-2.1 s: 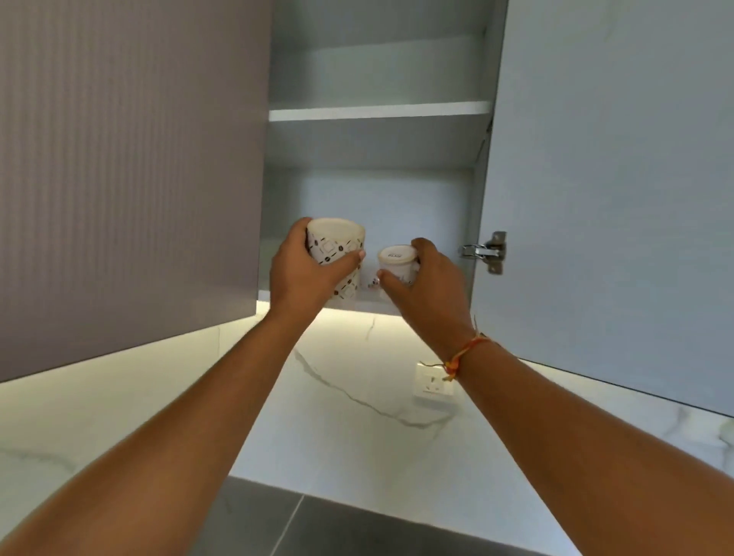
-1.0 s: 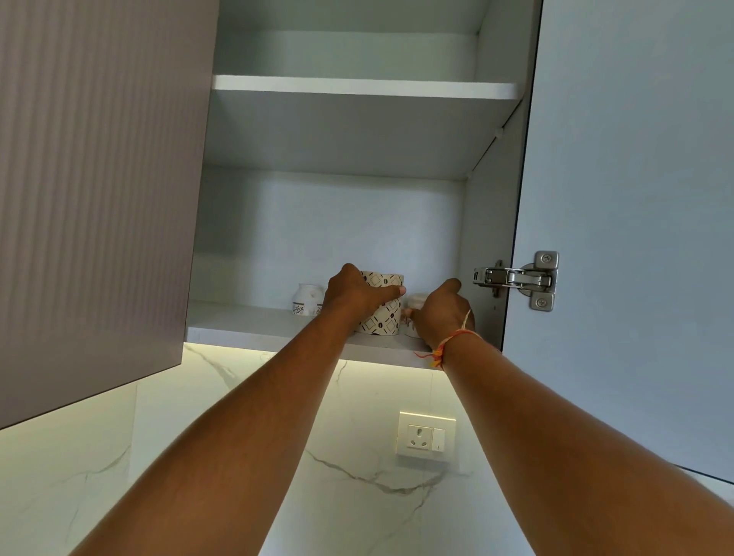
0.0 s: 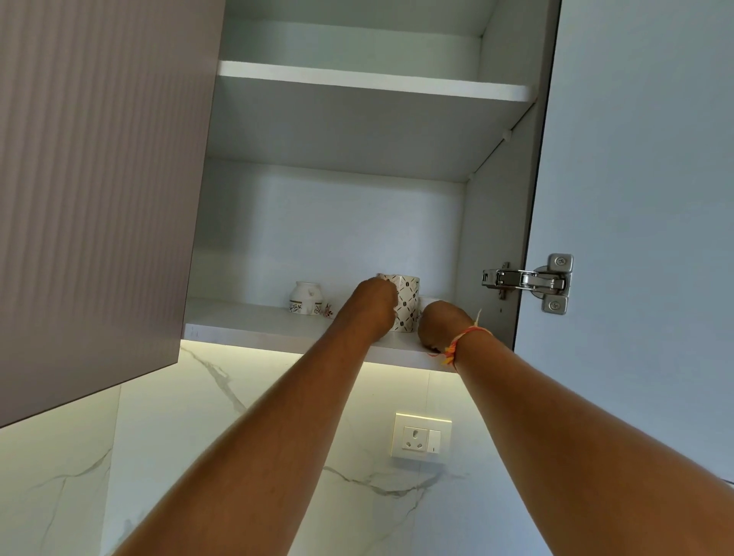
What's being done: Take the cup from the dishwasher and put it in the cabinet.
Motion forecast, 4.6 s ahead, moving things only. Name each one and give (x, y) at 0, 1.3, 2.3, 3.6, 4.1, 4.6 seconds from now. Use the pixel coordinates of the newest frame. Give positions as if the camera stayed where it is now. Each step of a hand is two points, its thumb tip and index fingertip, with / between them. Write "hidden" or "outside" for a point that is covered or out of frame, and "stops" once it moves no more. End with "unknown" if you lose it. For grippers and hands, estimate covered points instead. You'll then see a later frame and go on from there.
small white teacup: (431, 310) (490, 333) hidden hidden hidden hidden
left hand: (391, 308)/(389, 299) (447, 459)/(429, 435) unknown
right hand: (425, 334)/(425, 326) outside/(491, 523) unknown

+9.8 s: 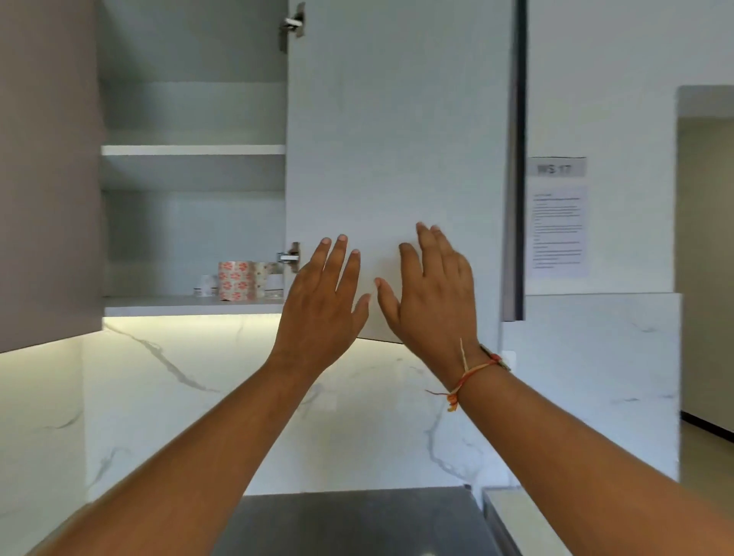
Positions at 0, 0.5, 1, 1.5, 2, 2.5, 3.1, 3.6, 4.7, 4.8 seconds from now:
tall taupe wall cabinet door: (398, 155) (410, 132) (350, 104) (179, 116) (148, 141) (151, 151) (165, 175) (180, 197) (186, 277) (186, 277)
left hand: (369, 294)/(351, 251) (487, 295)/(454, 244) (390, 255)/(341, 196) (112, 279)/(33, 212) (87, 283)/(23, 236) (125, 305)/(88, 257) (142, 304)/(112, 266) (165, 310)/(138, 279) (274, 419)/(259, 391) (314, 473)/(294, 441)
right hand: (384, 277)/(409, 248) (484, 278)/(486, 279) (368, 295)/(337, 305) (158, 358)/(177, 278) (158, 354)/(153, 290) (157, 342)/(158, 294) (174, 320)/(180, 281) (195, 317)/(197, 285) (281, 418)/(300, 384) (320, 460)/(335, 423)

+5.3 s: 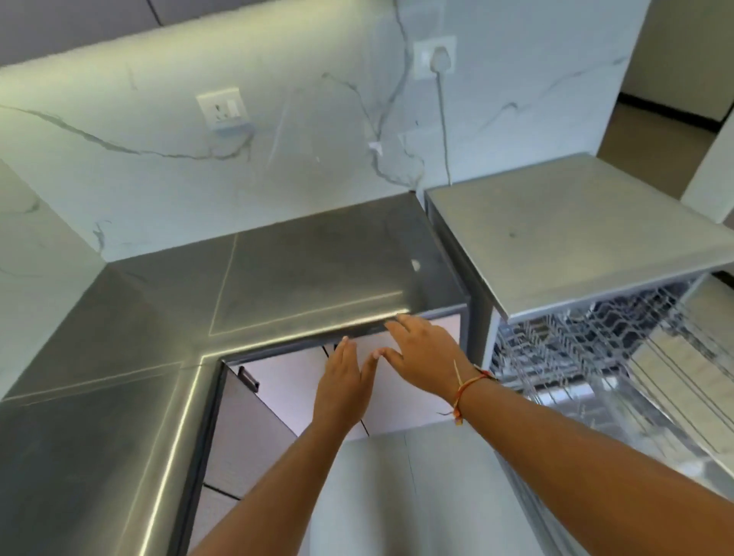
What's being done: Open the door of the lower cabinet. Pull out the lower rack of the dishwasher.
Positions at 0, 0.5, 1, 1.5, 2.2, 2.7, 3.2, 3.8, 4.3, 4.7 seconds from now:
base cabinet door with black handle: (396, 395) (396, 395) (356, 379) (397, 413) (457, 491) (484, 473) (497, 455) (514, 438) stops
upper wire dishwasher rack: (631, 373) (631, 373) (631, 373) (631, 373) (631, 373) (631, 373) (631, 373) (639, 424) (611, 379) (583, 346)
left hand: (376, 353)/(352, 338) (350, 408)/(336, 407) (322, 377)/(307, 369) (348, 399)/(337, 386) (458, 488)/(455, 482) (495, 479)/(506, 479) (534, 491)/(527, 468) (586, 504)/(593, 482) (566, 459)/(564, 432) (560, 424)/(548, 402)
right hand: (379, 346)/(387, 323) (377, 406)/(389, 395) (331, 359)/(336, 355) (348, 387)/(344, 379) (448, 465)/(478, 445) (503, 466)/(535, 460) (531, 464)/(560, 450) (611, 474)/(637, 464) (575, 429)/(598, 409) (554, 392)/(562, 366)

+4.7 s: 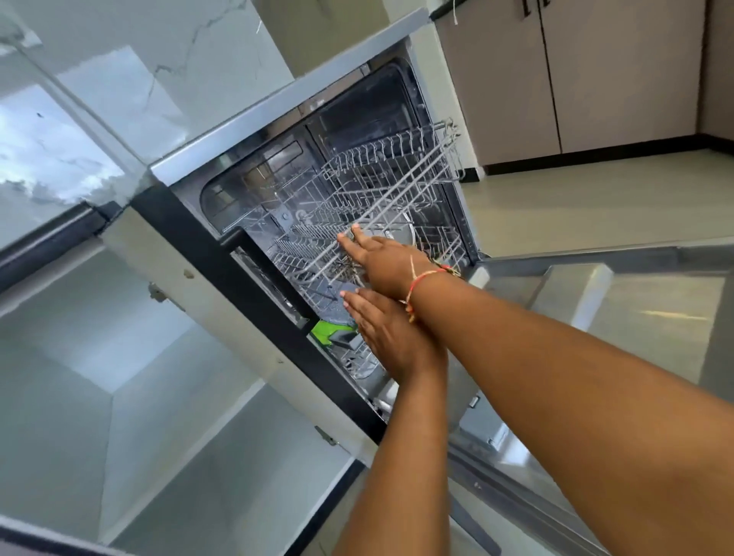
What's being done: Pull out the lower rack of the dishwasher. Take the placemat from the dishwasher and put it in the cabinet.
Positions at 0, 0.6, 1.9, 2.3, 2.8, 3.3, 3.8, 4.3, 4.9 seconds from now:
lower wire dishwasher rack: (396, 292) (396, 292) (396, 299) (395, 300) (404, 300) (421, 302) (447, 322) (484, 331) (498, 333)
left hand: (389, 306)/(353, 289) (381, 272)/(346, 236) (432, 354)/(394, 328) (407, 345)/(380, 323) (388, 342)/(375, 333) (406, 356)/(405, 356) (441, 361)/(445, 355) (507, 383)/(516, 373) (496, 380)/(503, 377)
right hand: (362, 277)/(339, 232) (434, 288)/(431, 246) (489, 385)/(490, 352) (483, 396)/(489, 366) (483, 398)/(491, 367) (476, 383)/(483, 349) (472, 324)/(484, 331) (528, 336)/(547, 344) (483, 351)/(472, 336)

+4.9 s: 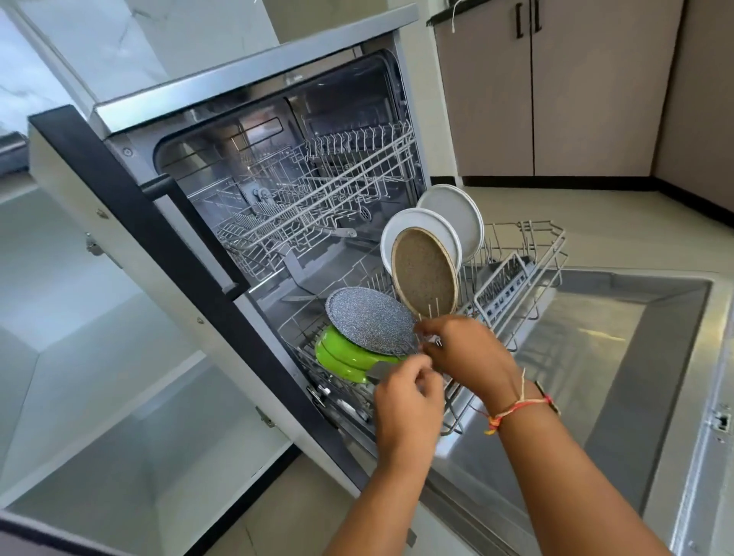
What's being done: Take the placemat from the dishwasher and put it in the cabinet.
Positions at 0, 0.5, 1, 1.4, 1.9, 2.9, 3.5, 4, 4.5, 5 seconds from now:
lower wire dishwasher rack: (424, 321) (436, 327) (441, 324) (444, 325) (368, 305) (368, 305) (368, 305) (368, 305) hidden hidden
round gray speckled placemat: (373, 321) (373, 319) (374, 320) (379, 305) (358, 312) (280, 287) (65, 418) outside outside (41, 409)
round tan woven placemat: (424, 274) (424, 274) (424, 274) (424, 274) (418, 274) (350, 272) (142, 357) outside (70, 395) (102, 380)
left hand: (426, 371)/(434, 369) (372, 345)/(336, 354) (359, 342)/(341, 351) (358, 301)/(360, 302) (364, 324)/(356, 328) (360, 330)/(346, 333) unknown
right hand: (421, 344)/(413, 329) (427, 349)/(426, 348) (428, 351)/(426, 347) (432, 352)/(427, 345) (438, 287)/(440, 268) (386, 296)/(382, 282) unknown

